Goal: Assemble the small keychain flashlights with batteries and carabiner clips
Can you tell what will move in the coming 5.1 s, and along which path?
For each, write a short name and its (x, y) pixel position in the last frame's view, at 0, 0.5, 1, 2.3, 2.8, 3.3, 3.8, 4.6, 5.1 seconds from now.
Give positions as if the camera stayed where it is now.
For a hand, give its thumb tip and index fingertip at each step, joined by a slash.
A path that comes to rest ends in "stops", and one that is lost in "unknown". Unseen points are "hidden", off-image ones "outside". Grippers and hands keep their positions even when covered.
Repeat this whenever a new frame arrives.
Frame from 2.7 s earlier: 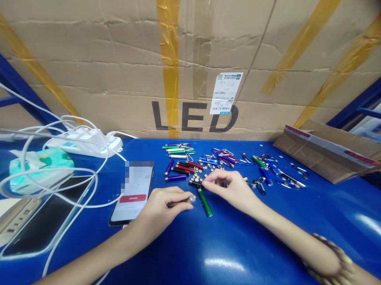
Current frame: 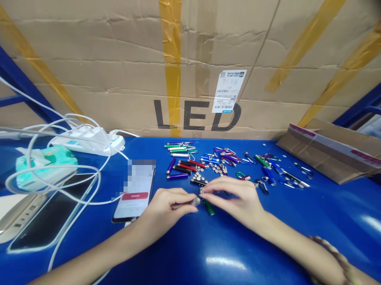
silver flashlight body: (188, 203) (186, 202) (188, 204) (188, 202) (187, 202) (187, 200) (191, 205) (194, 212) (197, 216)
silver button battery: (201, 192) (196, 199) (201, 200) hidden hidden hidden hidden hidden hidden
silver flashlight end cap: hidden hidden hidden hidden hidden (254, 185) (211, 190) (202, 210) (202, 215)
left hand: (197, 206)/(200, 210) (198, 205)/(199, 210) (197, 206)/(202, 210) (195, 205)/(200, 209) (195, 205)/(199, 207) (195, 203)/(200, 204) (198, 207)/(204, 213) (195, 211)/(198, 224) (188, 214)/(195, 228)
right hand: (204, 193)/(203, 191) (205, 205)/(197, 203) (207, 199)/(204, 197) (219, 186)/(213, 176) (253, 186)/(244, 171) (254, 189)/(252, 183) (217, 187)/(216, 188) (203, 207)/(201, 213) (201, 219)/(208, 236)

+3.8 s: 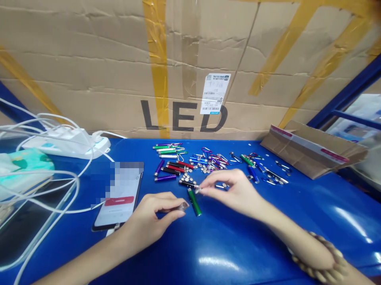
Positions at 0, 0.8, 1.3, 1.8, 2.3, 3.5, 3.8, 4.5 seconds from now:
silver flashlight body: (177, 207) (181, 214) (184, 217) (180, 209) (166, 188) (151, 172) (143, 169) (163, 191)
silver flashlight end cap: (197, 191) (189, 212) (189, 217) (187, 207) (174, 184) (156, 188) (156, 188) (177, 185)
left hand: (184, 209)/(190, 214) (181, 213)/(184, 226) (174, 217)/(182, 230) (180, 206)/(187, 216) (169, 187)/(178, 187) (154, 169)/(159, 166) (148, 165)/(152, 161) (171, 191)/(174, 187)
right hand: (202, 188)/(201, 188) (189, 209)/(187, 215) (187, 220)/(193, 237) (188, 197)/(194, 209) (182, 214)/(175, 186) (200, 195)/(192, 200) (170, 202)/(163, 193) (177, 190)/(171, 189)

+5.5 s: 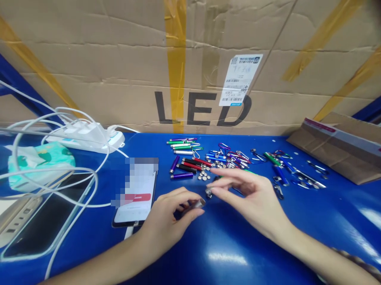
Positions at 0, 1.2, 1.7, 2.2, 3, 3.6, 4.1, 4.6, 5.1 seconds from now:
silver flashlight body: (193, 207) (202, 215) (203, 218) (194, 208) (203, 219) (195, 212) (183, 198) (183, 190) (186, 189)
silver flashlight end cap: (209, 192) (206, 216) (208, 218) (205, 207) (207, 219) (205, 210) (197, 192) (191, 183) (193, 183)
left hand: (201, 208)/(203, 206) (193, 216)/(205, 217) (198, 219)/(209, 211) (197, 211)/(205, 210) (192, 216)/(202, 227) (196, 212)/(199, 222) (193, 195)/(193, 194) (192, 186)/(189, 188) (195, 186)/(188, 187)
right hand: (211, 188)/(207, 170) (208, 218)/(210, 234) (208, 212)/(211, 236) (206, 209)/(206, 212) (203, 220)/(212, 247) (205, 196)/(217, 227) (241, 169)/(238, 168) (258, 168)/(254, 166) (248, 158)/(238, 148)

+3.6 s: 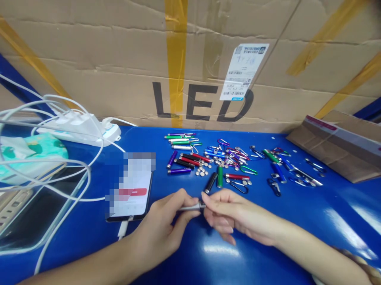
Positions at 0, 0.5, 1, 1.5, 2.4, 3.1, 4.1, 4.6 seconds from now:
silver flashlight body: (191, 207) (180, 194) (180, 185) (183, 185) (183, 188) (175, 191) (179, 188) (181, 188)
silver carabiner clip: hidden hidden hidden hidden (244, 152) (222, 184) (202, 188) (204, 190)
silver flashlight end cap: (202, 206) (194, 187) (189, 179) (190, 179) (191, 181) (182, 177) (184, 179) (185, 180)
left hand: (193, 208)/(195, 218) (190, 191)/(190, 189) (190, 181)/(186, 184) (192, 182)/(185, 183) (194, 183)/(188, 185) (199, 192)/(191, 188) (198, 186)/(196, 198) (197, 186)/(199, 197)
right hand: (202, 192)/(214, 223) (240, 165)/(237, 164) (258, 164)/(253, 163) (247, 155)/(237, 144) (244, 151)/(239, 148) (211, 185)/(206, 181) (207, 188)/(196, 185) (200, 208)/(195, 194)

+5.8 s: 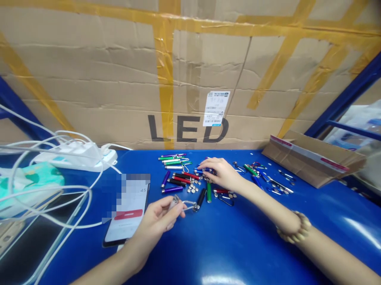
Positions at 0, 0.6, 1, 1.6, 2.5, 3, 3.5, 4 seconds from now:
silver flashlight body: (173, 205) (173, 212) (171, 207) (173, 208) (174, 212) (174, 210) (179, 218) (183, 226)
silver carabiner clip: (189, 205) (188, 212) (185, 203) (191, 202) (194, 206) (193, 207) (191, 227) (195, 233)
silver flashlight end cap: (176, 199) (178, 205) (175, 201) (176, 201) (181, 205) (179, 203) (186, 218) (190, 228)
left hand: (187, 200)/(185, 214) (190, 207)/(183, 224) (186, 202)/(184, 215) (186, 205)/(192, 214) (189, 211)/(191, 220) (188, 207)/(190, 219) (183, 216)/(190, 224) (186, 221)/(195, 229)

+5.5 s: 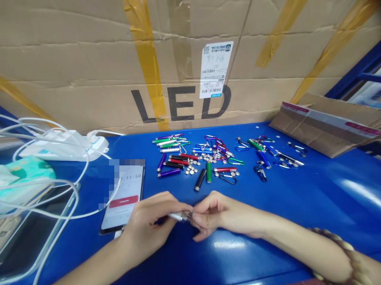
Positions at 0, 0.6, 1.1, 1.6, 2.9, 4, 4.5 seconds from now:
silver flashlight body: (177, 216) (176, 210) (173, 203) (178, 212) (178, 177) (164, 207) (173, 208)
silver carabiner clip: (193, 222) (194, 210) (193, 204) hidden (202, 162) (188, 214) (185, 218)
silver flashlight end cap: (186, 216) (186, 210) (183, 203) (188, 210) hidden (171, 196) (179, 203)
left hand: (177, 207)/(197, 211) (183, 209)/(196, 201) (187, 205)/(191, 199) (182, 207)/(193, 204) (191, 174)/(190, 182) (179, 203)/(166, 218) (183, 206)/(175, 221)
right hand: (191, 224)/(200, 235) (189, 207)/(198, 227) (190, 204)/(193, 222) (194, 203)/(188, 218) (205, 168)/(198, 165) (188, 218)/(181, 212) (194, 213)/(187, 210)

